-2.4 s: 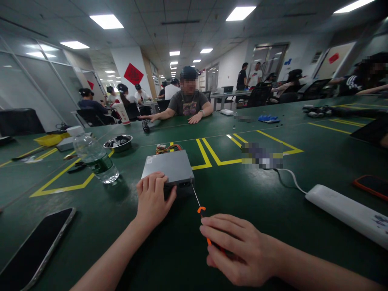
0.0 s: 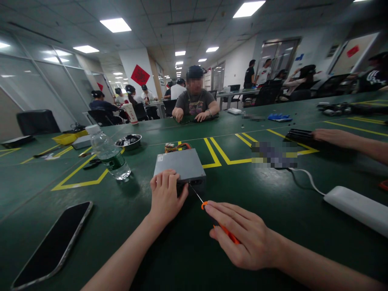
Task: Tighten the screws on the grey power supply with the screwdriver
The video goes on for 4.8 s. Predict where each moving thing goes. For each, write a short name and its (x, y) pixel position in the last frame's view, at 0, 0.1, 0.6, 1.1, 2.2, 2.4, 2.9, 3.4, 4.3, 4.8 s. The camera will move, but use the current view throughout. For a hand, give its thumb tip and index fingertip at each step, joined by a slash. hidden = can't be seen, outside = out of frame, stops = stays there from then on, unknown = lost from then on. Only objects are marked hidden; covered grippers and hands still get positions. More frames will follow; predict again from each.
orange and black screwdriver: (211, 213) (211, 213) (202, 222) (200, 222) (203, 219) (203, 219) (204, 220) (201, 220) (202, 220) (209, 220)
right hand: (219, 227)/(215, 235) (219, 228)/(213, 233) (210, 258)/(197, 251) (209, 272)/(198, 248) (217, 274)/(200, 244) (216, 277)/(200, 245) (218, 285)/(207, 245) (214, 286)/(202, 244) (216, 287)/(205, 240) (226, 278)/(216, 240)

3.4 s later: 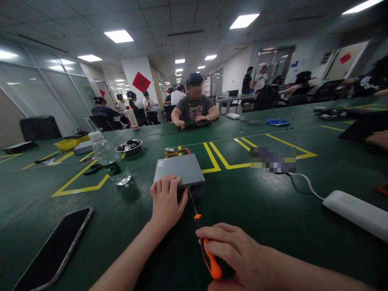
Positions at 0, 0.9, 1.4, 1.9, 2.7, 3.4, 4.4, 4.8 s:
orange and black screwdriver: (201, 226) (202, 225) (209, 225) (221, 221) (217, 221) (219, 220) (216, 223) (213, 224)
right hand: outside/(202, 250) outside/(204, 245) (225, 284)/(215, 246) (235, 262)/(227, 240) (234, 277)/(221, 250) (234, 271)/(222, 244) (225, 273)/(222, 252) (222, 274)/(217, 254)

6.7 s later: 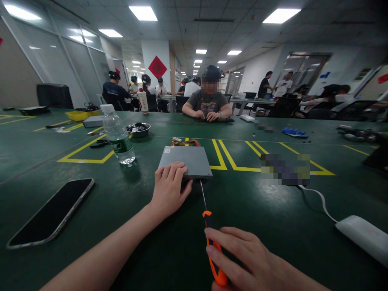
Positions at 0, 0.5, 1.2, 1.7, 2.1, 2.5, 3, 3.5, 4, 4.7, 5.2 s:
orange and black screwdriver: (209, 224) (202, 222) (199, 223) (198, 221) (202, 220) stops
right hand: (221, 284)/(210, 254) (212, 282)/(203, 251) (204, 278)/(200, 254) (206, 275)/(199, 253) (209, 274)/(199, 250) (211, 275)/(203, 249) (211, 274)/(201, 253) (212, 273)/(202, 250) (208, 276)/(200, 252) (207, 282)/(203, 251) (209, 286)/(201, 244)

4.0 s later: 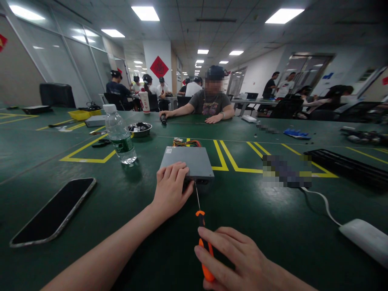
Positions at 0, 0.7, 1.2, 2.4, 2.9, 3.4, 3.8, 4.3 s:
orange and black screwdriver: (202, 223) (203, 223) (204, 223) (229, 220) (224, 221) (219, 222) (217, 223) (220, 222)
right hand: (210, 278)/(202, 253) (209, 284)/(204, 253) (211, 289)/(202, 245) (247, 284)/(229, 249) (237, 285)/(221, 251) (228, 287)/(216, 253) (222, 285)/(210, 253) (231, 288)/(216, 252)

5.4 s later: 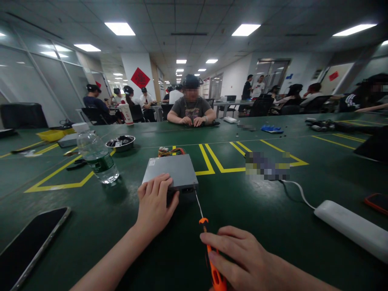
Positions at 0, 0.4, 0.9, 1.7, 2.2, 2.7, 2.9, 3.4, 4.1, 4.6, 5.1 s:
orange and black screwdriver: (206, 230) (204, 231) (206, 230) (206, 230) (197, 234) (197, 228) (194, 229) (193, 229) (192, 237) (184, 237) (184, 237)
right hand: (218, 274)/(209, 262) (220, 273)/(207, 264) (219, 280)/(209, 261) (214, 290)/(210, 261) outside/(194, 262) (208, 283)/(194, 251) (204, 287)/(191, 252) (206, 262)/(193, 250) (191, 257)/(196, 237) (175, 235)/(182, 247) (181, 234)/(181, 248)

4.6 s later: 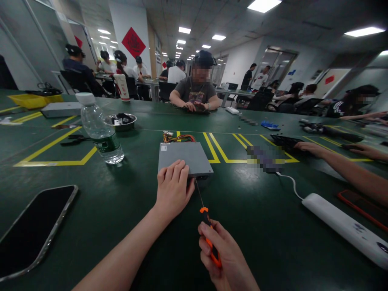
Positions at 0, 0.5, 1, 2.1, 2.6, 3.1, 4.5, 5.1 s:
orange and black screwdriver: (207, 219) (207, 219) (209, 219) (213, 219) (223, 218) (222, 217) (226, 215) (231, 216)
right hand: (203, 219)/(202, 227) (208, 218)/(201, 227) (202, 213)/(204, 226) (209, 206)/(203, 224) (218, 206)/(216, 226) (218, 207)/(216, 226) (229, 231)/(222, 213) (235, 230)/(230, 216)

